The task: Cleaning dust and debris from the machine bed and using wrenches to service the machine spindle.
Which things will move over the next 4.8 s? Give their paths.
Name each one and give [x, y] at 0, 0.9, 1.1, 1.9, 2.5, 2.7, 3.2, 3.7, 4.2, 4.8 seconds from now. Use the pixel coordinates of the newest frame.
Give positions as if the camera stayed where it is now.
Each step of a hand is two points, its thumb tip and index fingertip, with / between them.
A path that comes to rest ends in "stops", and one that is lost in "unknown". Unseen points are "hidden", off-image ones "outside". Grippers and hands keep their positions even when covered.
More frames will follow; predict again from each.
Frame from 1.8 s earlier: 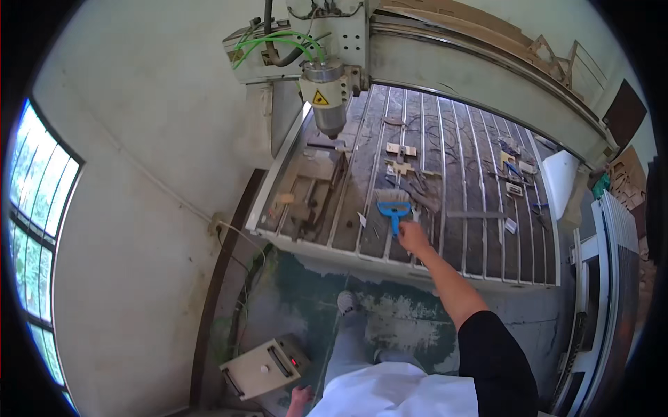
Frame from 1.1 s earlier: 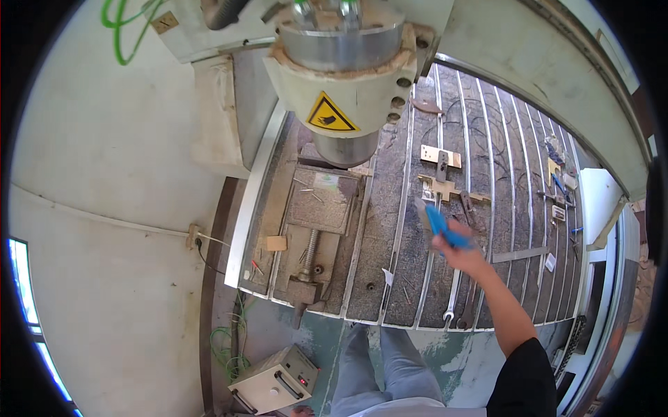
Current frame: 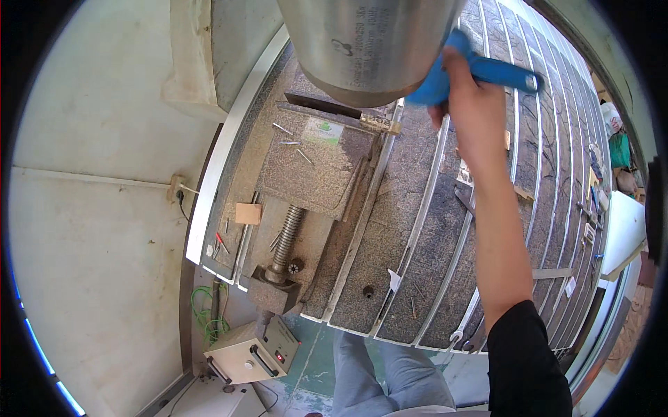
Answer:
blue hand brush: [443, 71] [456, 76] [464, 80] [471, 89] [453, 81] [442, 81] [437, 76] [451, 80] [455, 85] [448, 88]
right hand: [447, 54]/[439, 75] [471, 44]/[460, 56] [469, 59]/[469, 62] [502, 90]/[500, 81] [491, 83]/[487, 67] [479, 84]/[478, 66] [465, 84]/[470, 65] [489, 83]/[490, 71] [474, 92]/[484, 82] [465, 98]/[475, 85]

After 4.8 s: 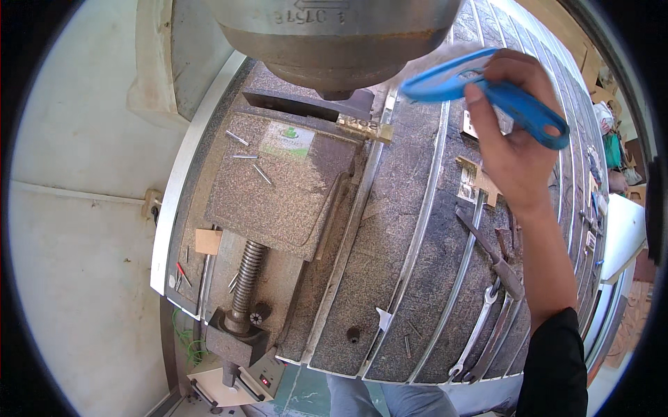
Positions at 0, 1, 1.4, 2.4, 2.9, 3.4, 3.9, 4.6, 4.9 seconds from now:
blue hand brush: [451, 78] [468, 89] [446, 93] [426, 192] [419, 214] stops
black spindle collet nut: [335, 94] [335, 94] [335, 94] [335, 94] [335, 94] [345, 68] stops
right hand: [474, 91]/[487, 75] [496, 103]/[512, 91] [473, 115]/[489, 100] [432, 222]/[437, 201] [397, 103]/[391, 68] [338, 77]/[339, 30] [364, 72]/[349, 25] [368, 62]/[345, 19] [369, 59]/[348, 18]

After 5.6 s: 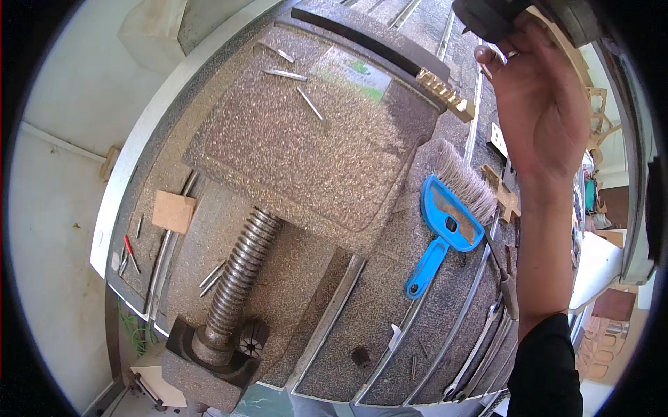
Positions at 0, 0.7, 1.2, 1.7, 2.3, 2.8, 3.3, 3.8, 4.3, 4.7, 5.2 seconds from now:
silver open-end wrench: [475, 352] [475, 352] [475, 352] [475, 352] [475, 352] [475, 352] [475, 352] [475, 352] [475, 352] [461, 334] [484, 360]
black spindle collet nut: [482, 18] [465, 30] [465, 30] [465, 30] [477, 15] [479, 21] [471, 23] [428, 31] hidden hidden hidden
right hand: [553, 47]/[520, 13] [476, 107]/[459, 82] [469, 110]/[452, 90] [478, 105]/[469, 73] [534, 38]/outside [534, 15]/outside [519, 26]/outside [504, 130]/[500, 122] [464, 332]/[470, 330] [437, 351]/[444, 350] [469, 376]/[459, 376]

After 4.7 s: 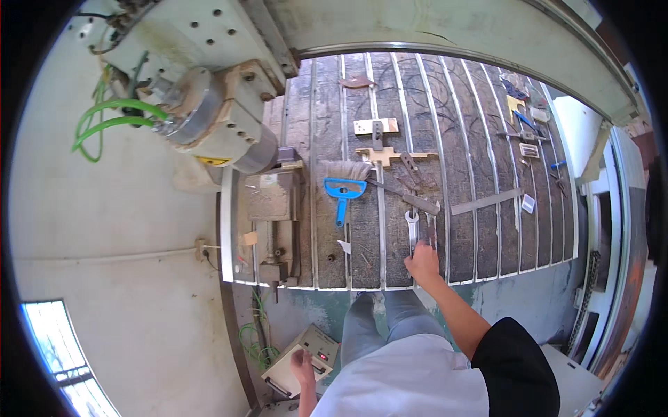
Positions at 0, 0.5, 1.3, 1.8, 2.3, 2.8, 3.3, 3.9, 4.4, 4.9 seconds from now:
blue hand brush: [344, 189] [344, 189] [344, 189] [344, 189] [344, 189] [345, 188] [354, 189] [292, 179] stops
silver open-end wrench: [412, 239] [386, 244] [288, 191] [264, 202] [245, 202] stops
large dark open-end wrench: [431, 231] [431, 231] [431, 231] [431, 231] [431, 231] [431, 231] [431, 231] [431, 231] [432, 243] [453, 266]
left hand: [306, 353]/[304, 351] [268, 247]/[257, 234] [283, 172]/[278, 160] [263, 206]/[273, 212] [246, 199]/[249, 212] stops
right hand: [409, 256]/[416, 254] [398, 258]/[394, 260] [302, 199]/[300, 208] [275, 203]/[278, 201] [408, 228]/[424, 225] [338, 213]/[348, 215] [354, 207]/[365, 205] [360, 196]/[370, 193] [432, 261]/[446, 254] [449, 287]/[458, 283]

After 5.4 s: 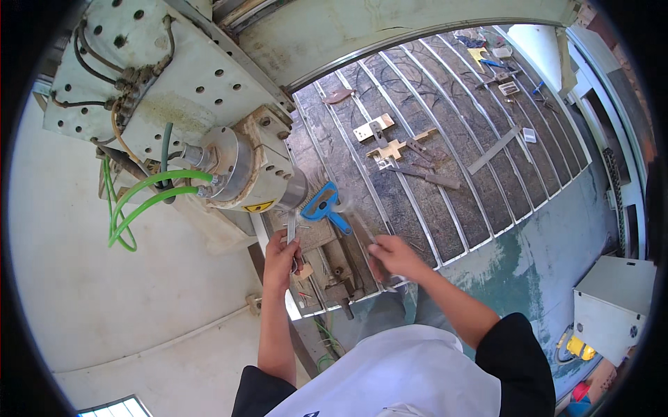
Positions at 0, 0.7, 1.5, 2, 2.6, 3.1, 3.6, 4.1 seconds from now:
silver open-end wrench: [291, 238] [296, 231] [282, 244] [288, 248] [316, 227] [318, 224] [321, 222] [323, 219]
large dark open-end wrench: [369, 238] [332, 231] [297, 238] [298, 240] [325, 230] [349, 221] [353, 201] [295, 257]
left hand: [298, 238]/[297, 236] [325, 245]/[294, 234] [299, 261]/[280, 255] [295, 258]/[284, 255] [327, 234]/[321, 234] [266, 227]/[258, 225] [258, 225]/[248, 209] [335, 199]/[337, 198]
right hand: [375, 246]/[375, 255] [324, 235]/[321, 245] [278, 223]/[280, 230] [278, 224]/[282, 229] [306, 212]/[296, 223] [314, 203]/[313, 223] [311, 192]/[320, 215] [325, 235]/[315, 249]

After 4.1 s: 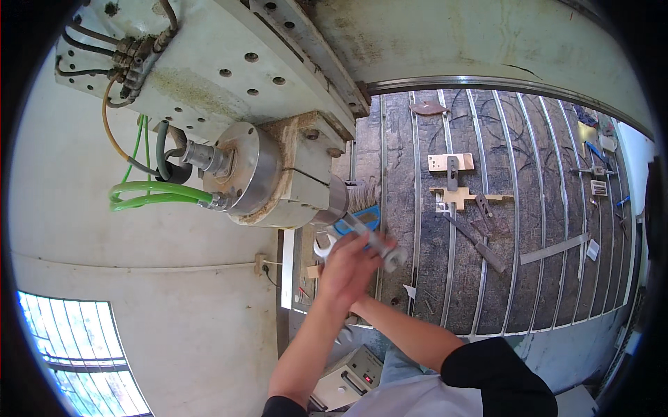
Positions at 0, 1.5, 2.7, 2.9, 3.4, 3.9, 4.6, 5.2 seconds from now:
silver open-end wrench: [374, 240] [363, 234] [340, 240] [337, 241] [365, 235] [370, 236] [340, 235] [348, 245]
large dark open-end wrench: [328, 253] [385, 262] [389, 257] [385, 258] [375, 237] [363, 234] [389, 261] [389, 255]
left hand: [396, 228]/[401, 225] [368, 226]/[367, 232] [348, 233]/[346, 240] [340, 241]/[341, 254] [362, 240]/[369, 254] [373, 243]/[381, 255] [339, 247]/[344, 239] [354, 255]/[352, 238]
right hand: [371, 242]/[354, 250] [385, 212]/[371, 235] [381, 204]/[369, 229] [386, 224]/[372, 246] [351, 243]/[349, 251] [342, 246]/[336, 257] [388, 266]/[398, 259] [389, 240]/[381, 252]

